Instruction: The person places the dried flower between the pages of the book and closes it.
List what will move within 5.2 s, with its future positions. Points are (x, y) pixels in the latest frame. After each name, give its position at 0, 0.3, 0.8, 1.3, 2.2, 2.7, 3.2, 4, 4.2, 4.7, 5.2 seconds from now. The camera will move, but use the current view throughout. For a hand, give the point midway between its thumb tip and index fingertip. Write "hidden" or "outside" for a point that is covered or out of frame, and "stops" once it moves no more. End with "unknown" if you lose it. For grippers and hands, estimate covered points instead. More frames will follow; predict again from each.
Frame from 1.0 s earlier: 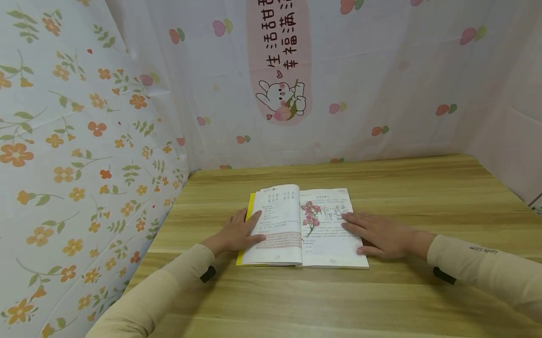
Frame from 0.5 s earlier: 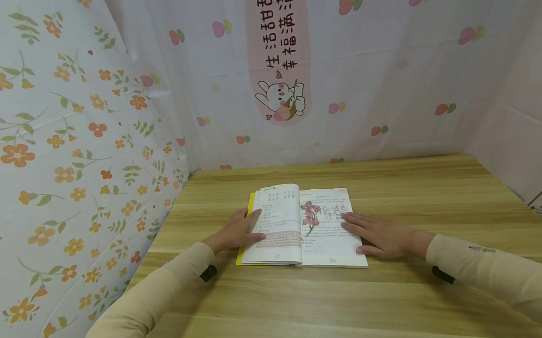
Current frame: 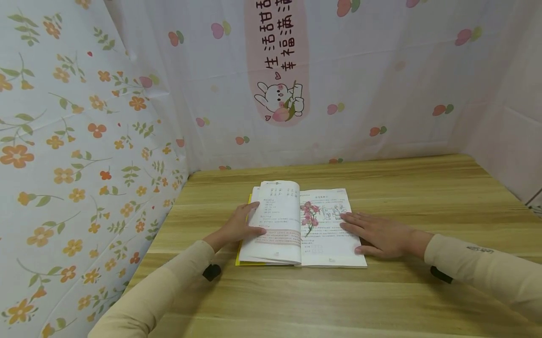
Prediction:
yellow paperback book: (301, 226) (300, 226) (300, 225) (301, 224) (321, 222) (326, 222) (326, 220) (327, 224) stops
left hand: (266, 216) (263, 212) (258, 200) (267, 193) (314, 185) (317, 181) (318, 216) (316, 236) stops

